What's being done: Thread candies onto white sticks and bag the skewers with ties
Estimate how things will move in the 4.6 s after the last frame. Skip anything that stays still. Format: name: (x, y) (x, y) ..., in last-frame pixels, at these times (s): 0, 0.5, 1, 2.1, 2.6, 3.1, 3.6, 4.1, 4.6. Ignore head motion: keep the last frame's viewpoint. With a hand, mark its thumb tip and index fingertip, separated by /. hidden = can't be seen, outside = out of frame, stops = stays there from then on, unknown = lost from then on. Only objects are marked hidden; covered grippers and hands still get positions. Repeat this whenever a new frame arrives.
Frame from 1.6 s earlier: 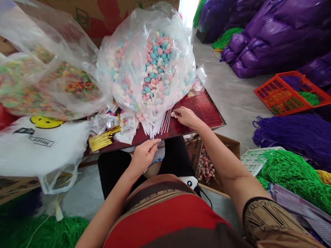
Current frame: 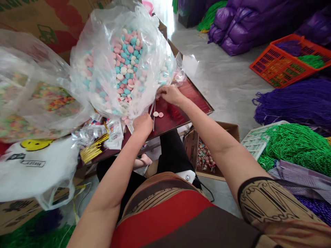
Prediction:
large clear bag of pastel candies: (122, 65) (122, 63) (119, 73) stops
white stick: hidden hidden hidden hidden hidden hidden (154, 131) (150, 134) (142, 141)
left hand: (149, 119)/(147, 118) (148, 118)/(146, 119) (148, 119)/(147, 120) (154, 120)/(152, 120) (153, 120)/(155, 123) (142, 127)/(146, 128) (153, 147)/(156, 150) (134, 146)/(138, 147) (130, 144)/(139, 139)
right hand: (162, 94)/(156, 96) (159, 99)/(157, 98) (176, 78)/(173, 77) unknown

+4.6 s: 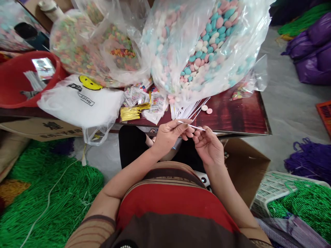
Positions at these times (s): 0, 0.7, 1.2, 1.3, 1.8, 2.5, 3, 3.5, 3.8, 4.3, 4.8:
white stick: (191, 126) (192, 143) (228, 85) (224, 101) (216, 109) (206, 116) (197, 125) (195, 124) (194, 124) (189, 123) (191, 120)
pink candy disc: (209, 111) (209, 111) (209, 111) (209, 111) hidden hidden (189, 110) (190, 112) (192, 116) (185, 113) (190, 116)
left hand: (190, 123)/(192, 123) (187, 122)/(189, 125) (200, 93)/(202, 96) (201, 105)/(202, 108) (204, 106)/(203, 107) (202, 107)/(199, 111) (191, 110)/(190, 109) (192, 113)/(193, 111) (189, 117)/(193, 113) (179, 115)/(187, 109) (184, 117)/(191, 114)
right hand: (206, 128)/(203, 127) (185, 131)/(182, 132) (221, 84)/(215, 87) (219, 100)/(214, 103) (211, 109)/(211, 110) (204, 115)/(197, 111) (199, 128)/(193, 120) (196, 128)/(188, 123) (195, 125)/(187, 123) (189, 126)/(182, 127) (187, 118)/(186, 127)

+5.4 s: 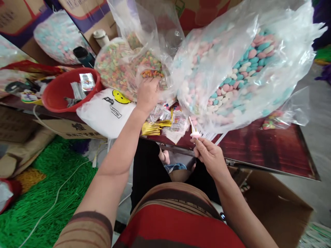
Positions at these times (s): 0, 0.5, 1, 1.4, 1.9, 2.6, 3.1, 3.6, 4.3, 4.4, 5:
white stick: (195, 132) (191, 116) (162, 82) (164, 88) (171, 86) (186, 127) (186, 131) (182, 130) (177, 124) (179, 126) (194, 139)
pink candy disc: (196, 135) (192, 118) (163, 84) (166, 90) (172, 88) (187, 130) (186, 133) (183, 131) (180, 128) (182, 130) (196, 142)
yellow-green gummy: hidden hidden hidden hidden hidden hidden hidden hidden (165, 109) (168, 111) (185, 124)
left hand: (159, 84)/(162, 82) (158, 96)/(156, 98) (149, 93)/(146, 97) (145, 107)/(142, 112) (150, 96)/(152, 96) (150, 97)/(152, 98) (148, 93)/(151, 93) (143, 90)/(144, 89) (164, 107)/(162, 106) (168, 109)/(166, 109) (183, 122)/(182, 120)
right hand: (195, 140)/(189, 141) (188, 122)/(186, 132) (165, 88)/(166, 88) (167, 95)/(168, 95) (171, 91)/(168, 95) (184, 134)/(180, 138) (183, 137)/(180, 142) (180, 135)/(178, 138) (181, 135)/(174, 138) (183, 137)/(177, 142) (198, 148)/(190, 150)

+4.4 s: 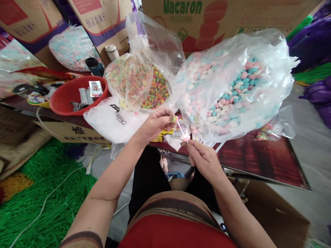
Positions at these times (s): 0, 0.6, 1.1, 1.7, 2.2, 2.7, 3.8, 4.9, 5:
white stick: (183, 134) (196, 146) (197, 148) (195, 150) (195, 149) (199, 151) (233, 150) (235, 148) (239, 146)
pink candy disc: (186, 137) (198, 149) (198, 151) (197, 152) (196, 152) (199, 151) (233, 150) (235, 151) (239, 149)
yellow-green gummy: (175, 119) (188, 131) (187, 133) (189, 137) (190, 136) (196, 138) (234, 146) (236, 147) (240, 144)
left hand: (174, 117)/(172, 117) (187, 130)/(186, 128) (185, 133)/(189, 129) (189, 137)/(192, 135) (191, 133)/(188, 131) (200, 138)/(193, 132) (212, 104)/(212, 106) (216, 99)/(217, 100) (217, 99)/(219, 98)
right hand: (187, 144)/(181, 148) (201, 155)/(192, 157) (201, 157)/(191, 159) (199, 158)/(191, 161) (198, 158)/(189, 158) (200, 157)/(192, 159) (235, 152)/(221, 153) (237, 153)/(224, 154) (239, 151)/(227, 153)

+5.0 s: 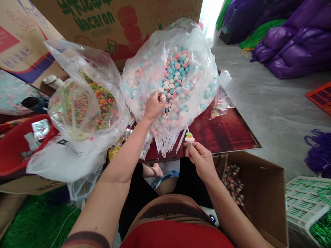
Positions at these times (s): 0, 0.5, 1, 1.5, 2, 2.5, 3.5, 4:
white stick: (189, 137) (174, 102) (171, 110) (170, 144) (169, 148) (171, 149) (170, 152) (169, 149)
pink candy disc: (190, 139) (175, 106) (172, 115) (170, 144) (171, 151) (172, 151) (172, 153) (168, 149)
yellow-green gummy: (189, 135) (174, 102) (171, 110) (169, 140) (168, 146) (168, 147) (168, 149) (166, 144)
white and pink macaron candy: (163, 98) (168, 113) (164, 127) (157, 132) (158, 130) (159, 134) (161, 135) (165, 139)
left hand: (163, 98)/(165, 96) (167, 113)/(168, 112) (167, 131)/(165, 126) (159, 128)/(157, 129) (158, 128)/(157, 127) (160, 135)/(159, 131) (162, 138)/(162, 133) (164, 140)/(167, 136)
right hand: (188, 142)/(184, 147) (169, 115)/(169, 112) (164, 124)/(166, 126) (171, 152)/(167, 149) (172, 158)/(167, 157) (174, 159)/(170, 160) (174, 160)/(170, 163) (165, 153)/(164, 156)

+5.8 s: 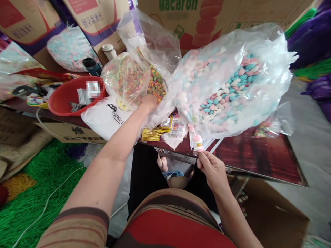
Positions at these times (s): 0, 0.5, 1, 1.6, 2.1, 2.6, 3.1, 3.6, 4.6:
white stick: (198, 145) (196, 143) (201, 140) (203, 142) (201, 143) (203, 144) (207, 145) (233, 140) (246, 116)
pink candy disc: (199, 148) (197, 146) (202, 142) (203, 144) (202, 146) (204, 146) (208, 147) (232, 145) (243, 122)
yellow-green gummy: (199, 145) (197, 142) (201, 138) (203, 140) (201, 142) (204, 142) (206, 143) (233, 141) (245, 118)
white and pink macaron candy: (198, 140) (195, 138) (199, 133) (202, 134) (199, 137) (203, 138) (206, 139) (234, 136) (248, 112)
small green gummy: hidden hidden (192, 120) (198, 129) (195, 124) (203, 132) (219, 131) (235, 131) (250, 105)
right hand: (199, 151)/(193, 155) (198, 150)/(192, 151) (203, 148)/(194, 148) (205, 146)/(197, 147) (202, 150)/(194, 150) (203, 151)/(196, 152) (209, 148)/(205, 153) (235, 145)/(225, 150) (238, 123)/(230, 122)

